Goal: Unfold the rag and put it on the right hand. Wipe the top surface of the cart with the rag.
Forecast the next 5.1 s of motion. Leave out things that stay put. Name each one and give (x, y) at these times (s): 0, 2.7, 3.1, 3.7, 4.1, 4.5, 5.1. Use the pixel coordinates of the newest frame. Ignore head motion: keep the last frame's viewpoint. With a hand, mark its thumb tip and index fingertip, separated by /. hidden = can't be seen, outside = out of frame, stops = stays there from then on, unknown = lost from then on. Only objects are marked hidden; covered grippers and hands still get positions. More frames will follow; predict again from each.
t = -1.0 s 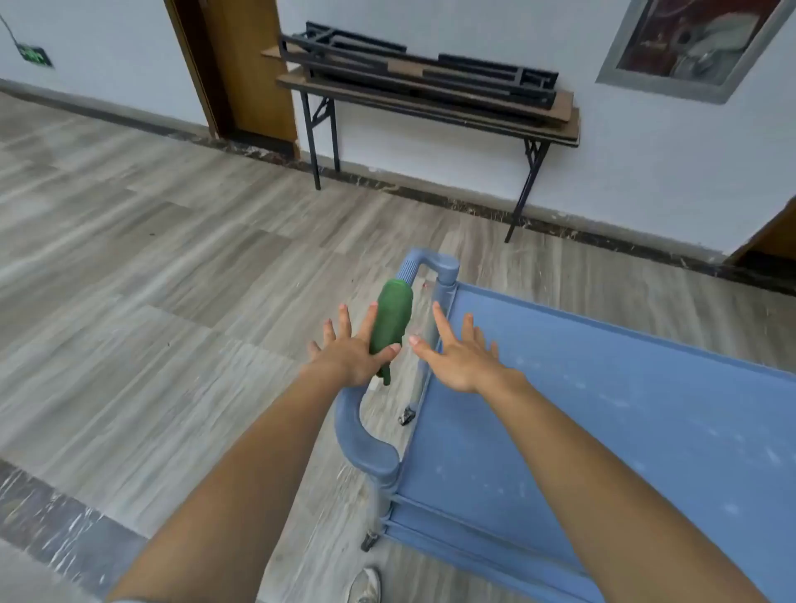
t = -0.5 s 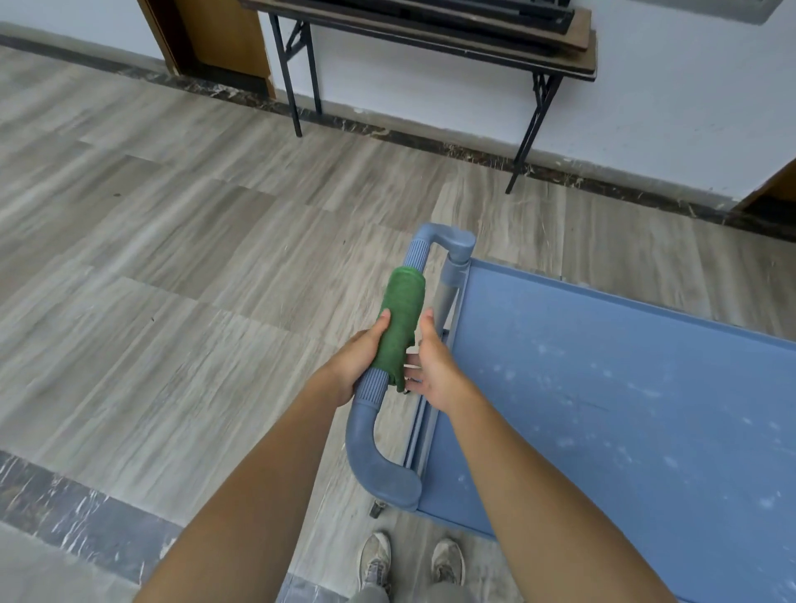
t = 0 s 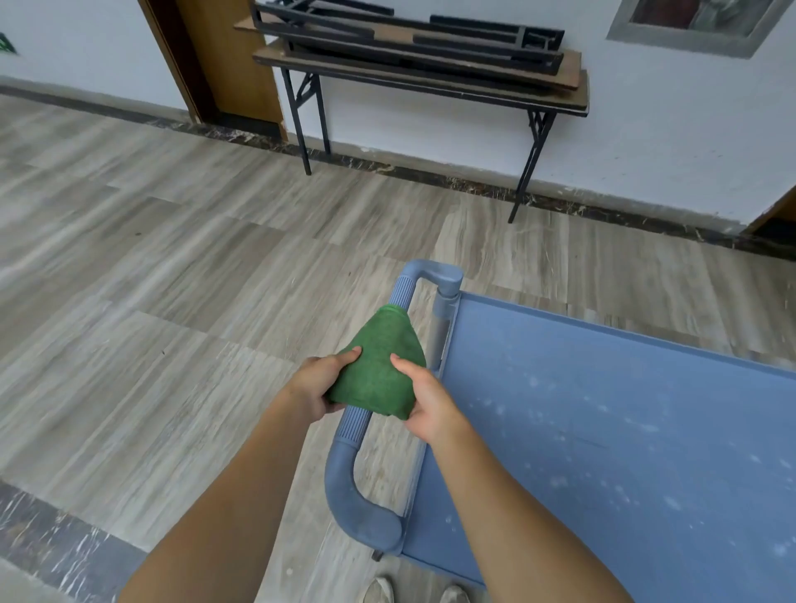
green rag: (379, 364) hidden outside outside outside outside outside
left hand: (366, 351)/(357, 365) outside (768, 389)/(767, 358) (757, 385)/(753, 355) (757, 387)/(756, 356) (757, 392)/(754, 363) (706, 362)/(717, 347)

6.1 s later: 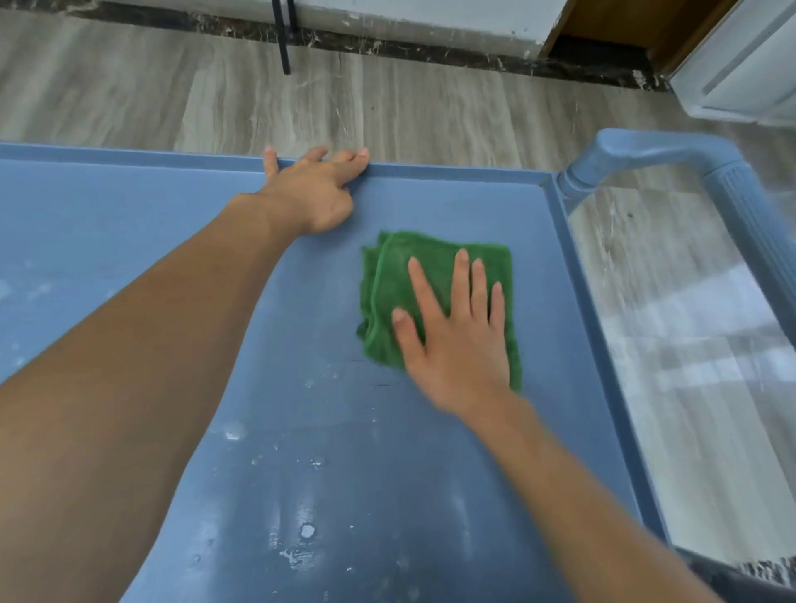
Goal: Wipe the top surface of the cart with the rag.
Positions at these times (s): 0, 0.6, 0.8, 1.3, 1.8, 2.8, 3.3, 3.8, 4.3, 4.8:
green rag: (439, 311) (442, 522) (424, 424) (395, 227) (386, 480) (322, 230) (305, 413) (318, 534) (269, 270) (242, 325)
left hand: (329, 189)/(362, 150) (331, 182)/(359, 153) (330, 182)/(361, 157) (322, 181)/(353, 157) (286, 190)/(335, 161) (250, 192)/(287, 159) (257, 194)/(290, 163) (236, 176)/(249, 155) (223, 171)/(235, 160) (211, 193)/(225, 161)
right hand: (405, 314)/(422, 261) (391, 542)/(408, 463) (383, 423)/(401, 356) (358, 222)/(376, 182) (342, 509)/(358, 432) (277, 228)/(296, 180) (258, 443)/(276, 368) (260, 552)/(288, 484) (219, 271)/(241, 219) (191, 341)/(219, 279)

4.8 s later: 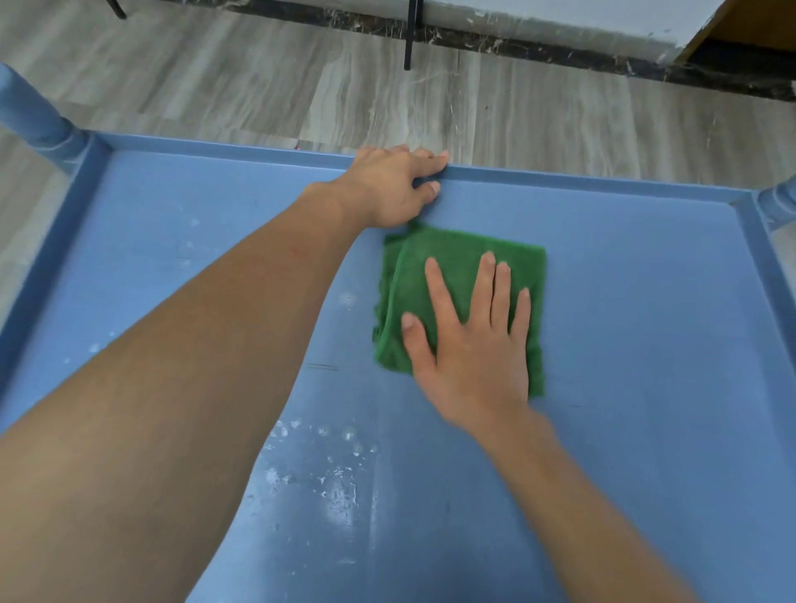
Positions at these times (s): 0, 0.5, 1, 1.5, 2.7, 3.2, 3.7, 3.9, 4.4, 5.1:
green rag: (461, 311) (437, 569) (398, 352) (385, 246) (321, 278) (304, 305) (281, 565) (258, 529) (281, 228) (227, 552)
left hand: (432, 182)/(441, 153) (398, 176)/(401, 158) (325, 153)/(332, 165) (326, 178)/(337, 144) (313, 168)/(326, 155) (301, 168)/(321, 153) (296, 170)/(317, 153) (293, 155)/(306, 149) (263, 145)/(276, 158) (211, 165)/(239, 149)
right hand: (416, 318)/(441, 264) (376, 593)/(412, 514) (348, 344)/(378, 285) (335, 245)/(367, 199) (262, 277)/(292, 223) (254, 318)/(280, 262) (212, 596)/(255, 523) (195, 529)/(234, 446) (217, 218)/(252, 177) (156, 591)/(200, 506)

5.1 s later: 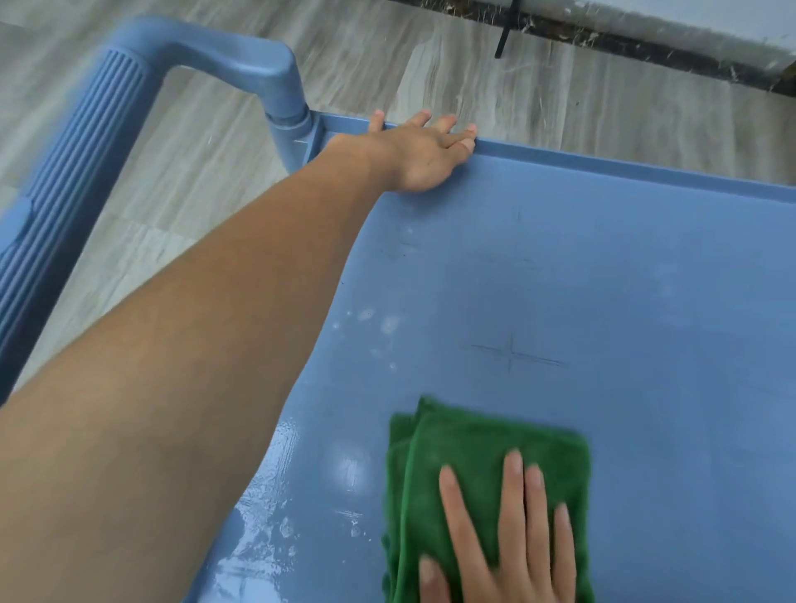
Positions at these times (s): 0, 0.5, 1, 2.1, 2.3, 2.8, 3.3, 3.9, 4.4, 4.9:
green rag: (488, 512) (476, 371) (464, 204) (407, 368) (404, 236) (384, 226) (311, 539) (377, 192) (326, 408) (300, 516)
left hand: (458, 142)/(465, 128) (477, 104)/(460, 129) (474, 104)/(466, 133) (432, 98)/(418, 115) (431, 100)/(418, 120) (395, 120)/(388, 123) (396, 124)/(386, 122) (407, 98)/(395, 126) (392, 121)/(398, 109) (309, 320)/(318, 264)
right hand: (427, 538)/(444, 467) (423, 374)/(446, 311) (416, 199)/(437, 157) (353, 372)/(373, 306) (351, 231)/(372, 181) (328, 229)/(351, 180) (230, 563)/(259, 490) (320, 179)/(344, 144) (256, 455)/(258, 376) (215, 595)/(236, 507)

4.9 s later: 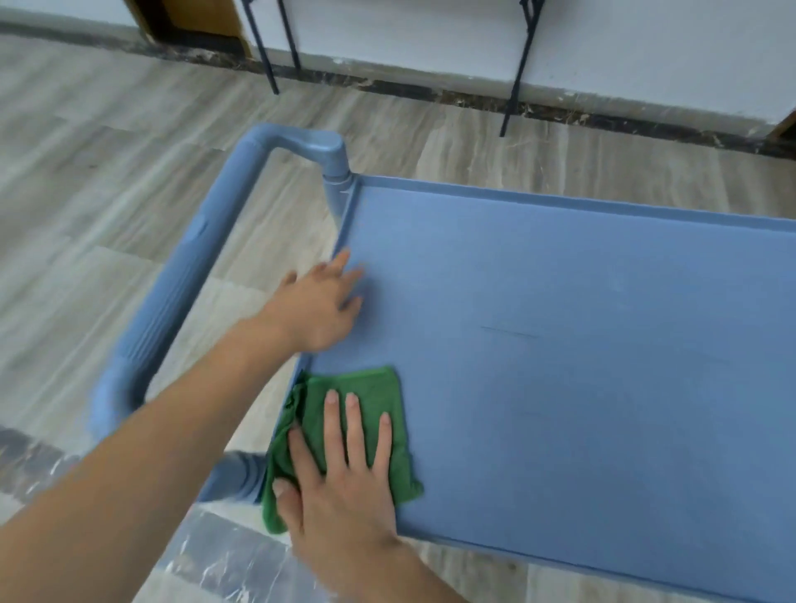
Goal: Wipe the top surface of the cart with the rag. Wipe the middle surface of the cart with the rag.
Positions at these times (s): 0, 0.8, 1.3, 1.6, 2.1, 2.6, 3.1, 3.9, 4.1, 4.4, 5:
green rag: (343, 441) (480, 485) (766, 542) outside outside outside outside (722, 527) (721, 530) (718, 526) (697, 469)
left hand: (355, 300)/(361, 267) (336, 453)/(303, 400) (500, 574)/(462, 472) (526, 579)/(478, 477) outside/(791, 563) outside/(795, 563) outside (651, 557)/(656, 513) (642, 569)/(643, 524) (648, 587)/(649, 553) (623, 521)/(607, 463)
right hand: (285, 484)/(298, 432) (453, 541)/(438, 492) outside/(720, 541) outside outside outside outside (698, 539)/(697, 507) (698, 543)/(697, 510) (697, 535)/(696, 502) (672, 470)/(672, 444)

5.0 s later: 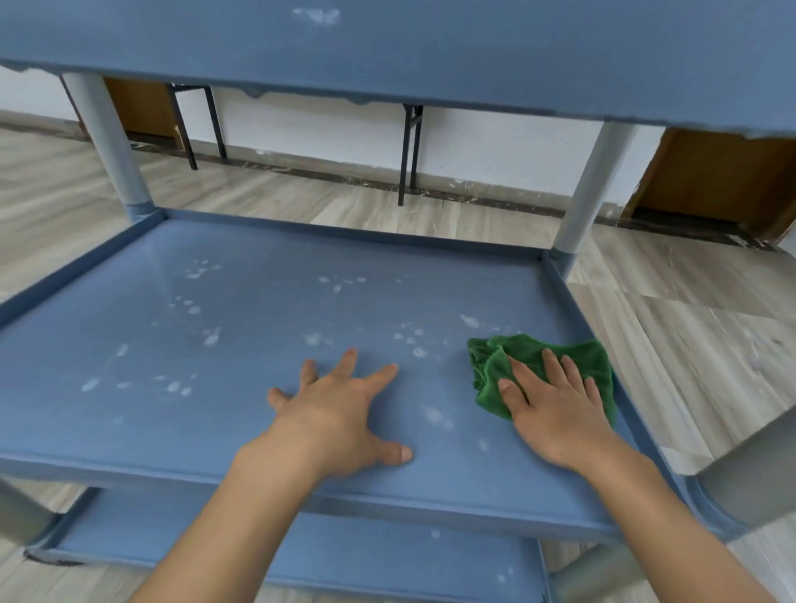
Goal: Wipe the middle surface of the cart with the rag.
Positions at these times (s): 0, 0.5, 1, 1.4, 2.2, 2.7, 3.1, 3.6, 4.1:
green rag: (541, 375) (510, 301) (504, 266) (509, 283) (515, 381) (475, 267) (476, 275) (496, 439) (451, 300)
left hand: (412, 453)/(395, 362) (401, 458)/(387, 380) stops
right hand: (505, 381)/(507, 352) (482, 299)/(487, 286) (478, 263)/(488, 253) (482, 287)/(486, 273) (485, 387)/(481, 351) (450, 268)/(454, 258) (451, 281)/(455, 269) (473, 473)/(456, 423) (429, 303)/(427, 289)

